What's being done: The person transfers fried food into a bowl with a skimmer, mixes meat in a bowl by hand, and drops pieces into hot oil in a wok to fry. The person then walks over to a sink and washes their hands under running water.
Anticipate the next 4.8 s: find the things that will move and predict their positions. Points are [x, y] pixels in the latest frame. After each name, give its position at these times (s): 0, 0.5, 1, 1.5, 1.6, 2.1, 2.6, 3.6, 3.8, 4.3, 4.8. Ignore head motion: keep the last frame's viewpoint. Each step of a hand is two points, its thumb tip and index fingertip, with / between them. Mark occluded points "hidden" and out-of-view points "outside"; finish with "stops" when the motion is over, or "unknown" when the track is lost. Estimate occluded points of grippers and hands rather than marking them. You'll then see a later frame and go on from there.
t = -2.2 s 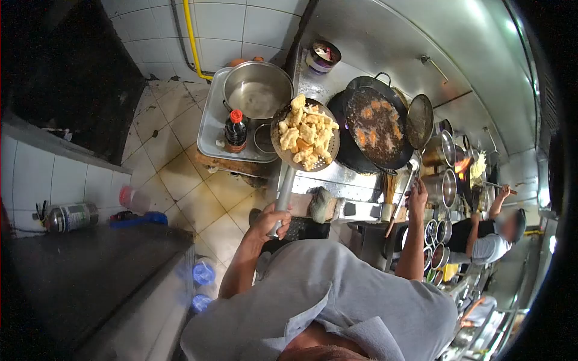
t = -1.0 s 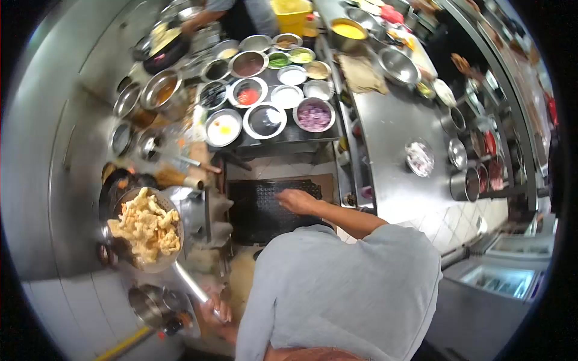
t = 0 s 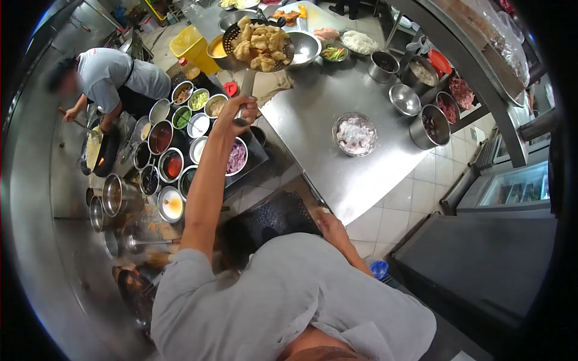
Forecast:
large perforated steel skimmer: [257, 45] [274, 22] [266, 18] [183, 104] [173, 133] [164, 232] [132, 289] [119, 259] [127, 243] stops
batch of golden fried pieces: [260, 45] [293, 51] [293, 51] [293, 51] [293, 51] [293, 51] [293, 51] [293, 51] [293, 51] hidden hidden
single golden fried piece: hidden hidden [289, 96] [289, 96] [288, 95] [274, 59] hidden hidden hidden hidden hidden
steel ladle with wooden grip: [152, 242] [152, 242] [152, 242] [152, 242] [152, 242] [152, 242] [152, 242] [134, 233] [131, 232] [136, 246] [157, 242]
left hand: [251, 99]/[251, 101] [269, 77]/[264, 75] [267, 89]/[264, 81] [207, 193]/[206, 184] [202, 219]/[199, 210] [212, 294]/[210, 285] [185, 327]/[180, 322] [130, 263]/[132, 264] [134, 245]/[136, 244] [155, 251]/[159, 248] [214, 301]/[215, 298]
right hand: [320, 222]/[320, 213] [323, 222]/[324, 214] [316, 214]/[316, 206] [292, 100]/[296, 98] [288, 97]/[293, 92] [271, 61]/[282, 53] [207, 254]/[207, 242] [176, 237]/[179, 236] [171, 232]/[173, 230] [167, 250]/[171, 249] [184, 240]/[189, 247]

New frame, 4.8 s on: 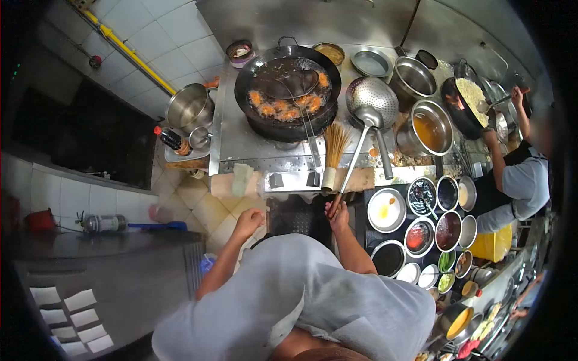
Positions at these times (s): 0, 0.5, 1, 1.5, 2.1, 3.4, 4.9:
wire mesh strainer: [292, 83] [292, 83] [292, 83] [292, 83] [292, 83] [313, 50] [273, 49]
left hand: [260, 215]/[262, 214] [236, 243]/[237, 246] [234, 267]/[236, 270] [248, 190]/[246, 188] [263, 168]/[257, 159] [234, 248]/[236, 248] [250, 270]/[248, 270]
right hand: [344, 200]/[332, 201] [350, 182]/[349, 181] [351, 183]/[347, 181] [352, 182]/[345, 179] [328, 175]/[339, 163] [354, 104]/[348, 90] [300, 105]/[301, 93]

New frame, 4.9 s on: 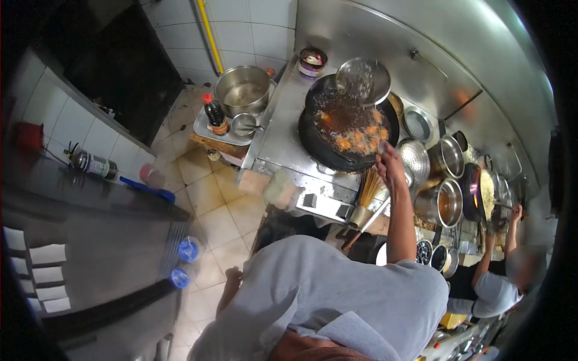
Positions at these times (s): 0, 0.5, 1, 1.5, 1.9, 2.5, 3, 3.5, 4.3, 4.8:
wire mesh strainer: [363, 82] [315, 52] [398, 98] [380, 126] [375, 117] [383, 109] [355, 118] [348, 132] [349, 139] [349, 139]
left hand: [242, 272]/[239, 272] [240, 271]/[237, 271] [238, 265]/[237, 265] [236, 249]/[237, 250] [237, 263]/[235, 262] [238, 265]/[237, 266] [238, 265]/[237, 264] [237, 261]/[236, 260] [231, 257]/[229, 256] [226, 253]/[224, 254]
right hand: [380, 152]/[382, 139] [352, 89]/[349, 81] [417, 173]/[418, 157] [402, 198]/[403, 186] [404, 198]/[405, 184] [402, 178]/[405, 165] [393, 176]/[388, 159] [372, 196]/[370, 184] [345, 209]/[351, 196] [335, 206]/[352, 195]

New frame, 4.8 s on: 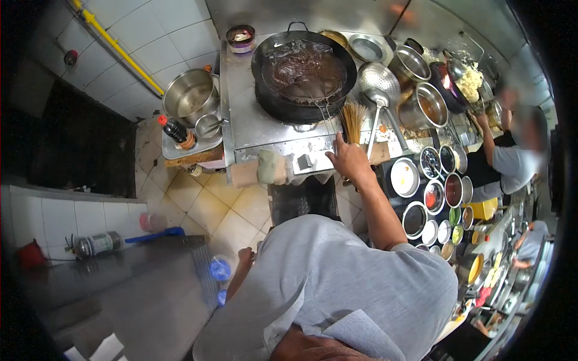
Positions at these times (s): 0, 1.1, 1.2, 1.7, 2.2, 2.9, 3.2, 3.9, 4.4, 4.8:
steel bowl for floured meat: hidden [383, 349] [383, 349] [379, 344] stops
floured raw meat pieces: hidden [383, 348] [383, 348] [383, 340] [380, 335] [380, 338] [379, 335] [382, 339] [380, 333] [384, 338]
left hand: [255, 252]/[254, 254] [297, 217]/[290, 217] [316, 221]/[309, 221] [387, 325]/[383, 322] [378, 332]/[376, 330] stops
right hand: [330, 153]/[340, 135] [405, 327]/[407, 332] [394, 343]/[395, 351] [381, 336]/[386, 344] [378, 335]/[384, 341] [374, 339]/[384, 344] [375, 337]/[384, 337] [378, 342]/[388, 344] [378, 335]/[384, 337] [380, 341]/[385, 344]

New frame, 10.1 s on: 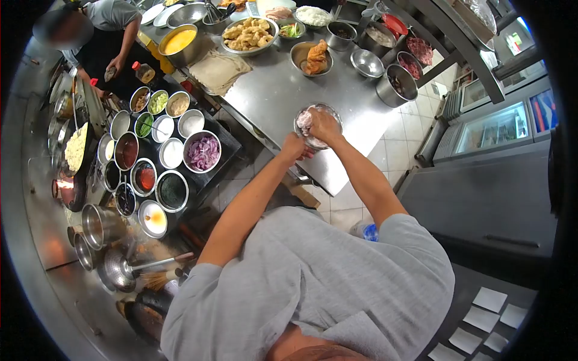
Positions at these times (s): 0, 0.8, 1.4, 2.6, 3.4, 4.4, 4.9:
floured raw meat pieces: [307, 121] [308, 121] [313, 125] [312, 123] [310, 117] [316, 121] [329, 120]
left hand: [303, 138]/[308, 142] [302, 137]/[307, 140] [303, 136]/[309, 141] [305, 137]/[311, 140] [303, 138]/[308, 140] [305, 140]/[309, 139] [298, 121]/[293, 119]
right hand: [310, 126]/[310, 112] [316, 123]/[311, 109] [317, 133]/[315, 114] [313, 130]/[320, 106] [318, 123]/[316, 108] [317, 120]/[316, 109] [335, 113]/[326, 109]

